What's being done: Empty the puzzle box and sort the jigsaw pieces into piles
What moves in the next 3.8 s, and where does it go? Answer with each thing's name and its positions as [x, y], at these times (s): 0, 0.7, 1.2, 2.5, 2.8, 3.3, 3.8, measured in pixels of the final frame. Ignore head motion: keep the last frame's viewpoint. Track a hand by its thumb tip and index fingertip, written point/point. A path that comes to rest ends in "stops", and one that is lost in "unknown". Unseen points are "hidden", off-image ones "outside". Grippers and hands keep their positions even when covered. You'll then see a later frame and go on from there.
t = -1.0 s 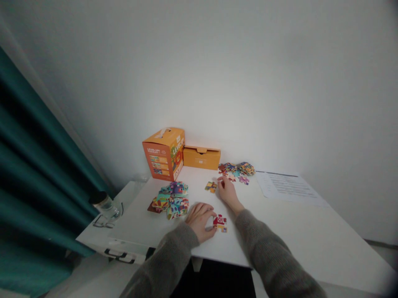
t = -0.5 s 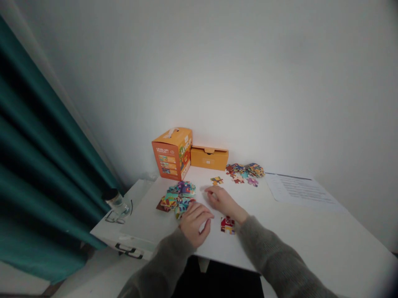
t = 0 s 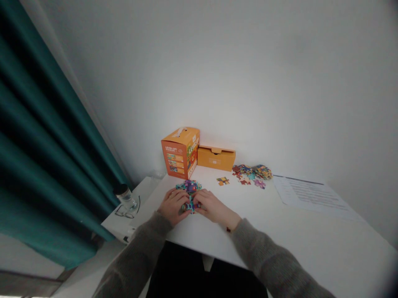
blue patterned jigsaw piece: [190, 206] [220, 204] [230, 205] [229, 184] [225, 180] [216, 176] [216, 176]
left hand: [189, 210]/[189, 204] [218, 211]/[218, 202] [228, 200]/[226, 205] [229, 205]/[229, 206] [230, 206]/[230, 208] [227, 207]/[229, 209] [174, 205]/[176, 197]
right hand: [194, 211]/[195, 206] [238, 212]/[236, 212] [236, 206]/[238, 214] [231, 181]/[234, 180] [231, 180]/[230, 178] [222, 189]/[219, 181] [216, 192]/[212, 189]

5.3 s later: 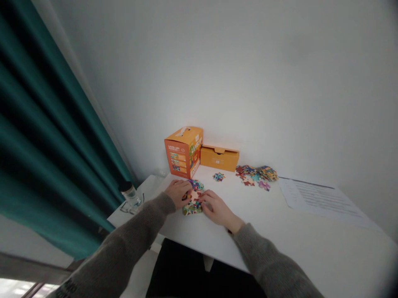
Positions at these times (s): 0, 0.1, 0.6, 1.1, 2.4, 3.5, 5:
peach and yellow jigsaw piece: [195, 196] [195, 196] [199, 189] [211, 193] [219, 191] [222, 192] [231, 198]
left hand: [189, 199]/[189, 196] [189, 199]/[189, 196] [192, 193]/[189, 196] [201, 195]/[201, 186] [214, 192]/[215, 198] [214, 193]/[217, 196] [229, 208]/[225, 190]
right hand: [204, 205]/[198, 204] [205, 205]/[199, 203] [210, 192]/[208, 196] [213, 190]/[215, 195] [228, 190]/[229, 201] [228, 193]/[230, 201] [236, 199]/[240, 209]

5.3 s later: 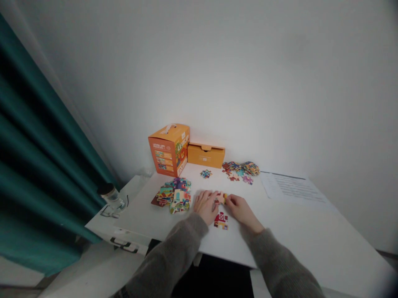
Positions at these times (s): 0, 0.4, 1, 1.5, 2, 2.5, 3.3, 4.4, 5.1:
red and white jigsaw piece: [221, 220] [221, 220] [227, 219] [238, 199] [220, 198] [220, 197] [218, 200] [214, 198] [214, 202]
peach and yellow jigsaw piece: [221, 199] [221, 201] [220, 202] [223, 210] [222, 212] [222, 212] [222, 212] [225, 211] [239, 209]
left hand: [216, 205]/[219, 192] [216, 204]/[219, 200] [216, 205]/[219, 202] [219, 212]/[221, 208] [217, 200]/[217, 193] [214, 197]/[214, 192] [214, 198]/[214, 190] [210, 199]/[211, 191] [219, 216]/[222, 207]
right hand: [225, 198]/[226, 205] [227, 204]/[227, 208] [231, 227]/[232, 222] [241, 206]/[242, 203] [226, 207]/[224, 199] [227, 194]/[227, 201] [226, 195]/[227, 204] [224, 217]/[223, 208] [239, 213]/[236, 205]

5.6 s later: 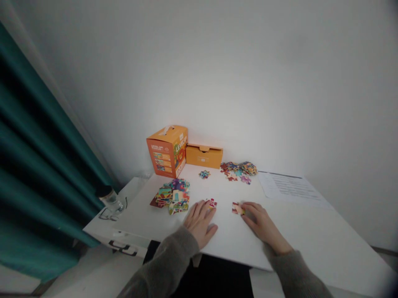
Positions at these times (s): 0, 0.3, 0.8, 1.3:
left hand: [216, 227]/[216, 210] [215, 224]/[216, 206] [170, 200]/[172, 197] [159, 199]/[158, 196]

